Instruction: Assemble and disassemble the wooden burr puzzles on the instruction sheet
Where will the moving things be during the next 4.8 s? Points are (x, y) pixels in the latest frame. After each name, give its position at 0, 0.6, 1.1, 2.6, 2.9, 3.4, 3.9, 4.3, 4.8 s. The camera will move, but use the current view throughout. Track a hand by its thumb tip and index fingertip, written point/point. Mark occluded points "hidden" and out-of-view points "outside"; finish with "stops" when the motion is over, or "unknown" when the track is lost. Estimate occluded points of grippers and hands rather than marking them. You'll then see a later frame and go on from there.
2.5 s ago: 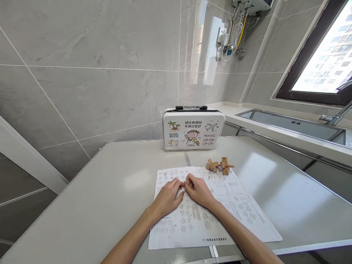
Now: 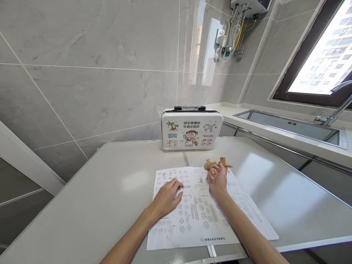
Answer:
flat-slat wooden cross puzzle: (224, 164) (224, 164) (219, 156) (179, 181) (180, 183) (180, 184) (181, 184) (182, 179) (188, 172)
left hand: (181, 193)/(185, 190) (181, 193)/(185, 190) (181, 193)/(185, 190) (185, 192)/(177, 169) (189, 200)/(181, 171) (190, 201)/(180, 172) (190, 199)/(184, 173) (186, 190)/(186, 185) (170, 175)/(173, 175)
right hand: (220, 162)/(215, 168) (221, 161)/(219, 168) (212, 160)/(210, 166) (189, 172)/(183, 174) (186, 177)/(186, 181) (185, 176)/(186, 181) (185, 177)/(186, 181) (188, 172)/(189, 178) (194, 167)/(193, 173)

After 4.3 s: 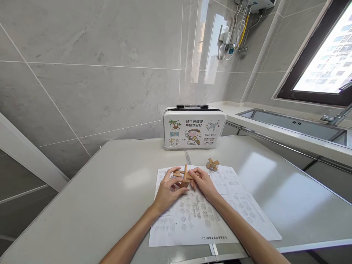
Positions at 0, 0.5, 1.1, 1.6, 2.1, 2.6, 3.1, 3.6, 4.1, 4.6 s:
flat-slat wooden cross puzzle: (184, 177) (190, 170) (188, 171) (186, 174) (186, 175) (186, 174) (187, 175) hidden hidden hidden
left hand: (188, 188)/(188, 184) (172, 173)/(175, 173) (168, 173)/(167, 174) (172, 171)/(172, 172) (177, 172)/(177, 174) stops
right hand: (191, 170)/(191, 176) (196, 166)/(195, 172) (194, 167)/(194, 173) (193, 168)/(193, 174) (193, 169)/(190, 174) (193, 169)/(184, 173) (194, 169)/(186, 174) (195, 169)/(190, 173) (195, 169)/(191, 171) (195, 170)/(192, 171)

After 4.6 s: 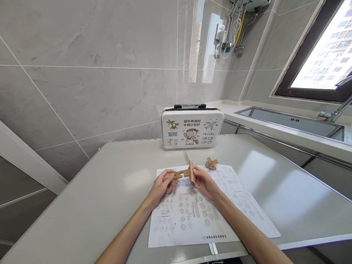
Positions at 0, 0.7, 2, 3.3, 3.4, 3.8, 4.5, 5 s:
flat notched wooden slat: (181, 174) (183, 175) (182, 174) (181, 183) (181, 183) (180, 183) (172, 171) (168, 172)
flat slotted wooden slat: (191, 172) (193, 173) (197, 169) (190, 182) (190, 182) (189, 183) (177, 172) (170, 171)
left hand: (175, 174)/(177, 174) (177, 174)/(177, 175) (175, 173)/(174, 178) (173, 179)/(173, 175) (173, 179)/(171, 172) (176, 181)/(174, 169) (177, 183)/(181, 173) (172, 179)/(173, 170)
right hand: (193, 170)/(191, 171) (193, 170)/(191, 170) (195, 169)/(194, 164) (191, 180)/(189, 172) (191, 179)/(190, 172) (191, 180)/(188, 173) (187, 184)/(180, 178) (186, 183)/(181, 178)

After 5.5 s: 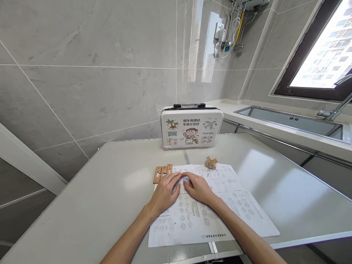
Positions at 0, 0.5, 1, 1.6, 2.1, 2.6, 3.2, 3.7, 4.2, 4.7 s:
small chunky wooden burr puzzle: (211, 163) (211, 163) (211, 163) (211, 163) (211, 163) (212, 161) (206, 163) (184, 171) (178, 178) (177, 177)
left hand: (179, 185)/(185, 175) (179, 185)/(185, 175) (179, 185)/(185, 175) (180, 186)/(187, 178) (180, 187)/(186, 182) (180, 187)/(186, 184) (180, 187)/(186, 185) (181, 181)/(176, 169) (182, 183)/(181, 173) (181, 181)/(179, 171)
right hand: (186, 182)/(181, 177) (186, 182)/(181, 177) (187, 182)/(181, 177) (189, 177)/(186, 173) (199, 171)/(205, 159) (201, 167)/(211, 160) (201, 166)/(205, 160) (192, 167)/(191, 174) (187, 176)/(189, 182) (186, 177)/(182, 176)

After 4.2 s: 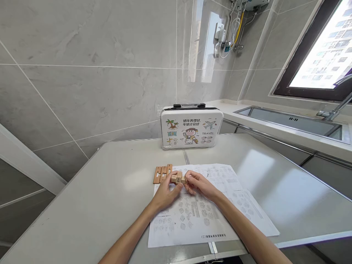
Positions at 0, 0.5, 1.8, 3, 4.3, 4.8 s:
notched wooden block: hidden hidden hidden hidden (188, 167) (190, 182)
left hand: (182, 183)/(180, 173) (181, 181)/(179, 171) (183, 182)/(178, 170) (186, 188)/(176, 168) (179, 183)/(177, 172) (181, 189)/(182, 178)
right hand: (187, 176)/(189, 182) (186, 177)/(182, 176) (183, 179)/(182, 177) (183, 179)/(181, 176) (194, 165)/(192, 167) (191, 171)/(191, 178)

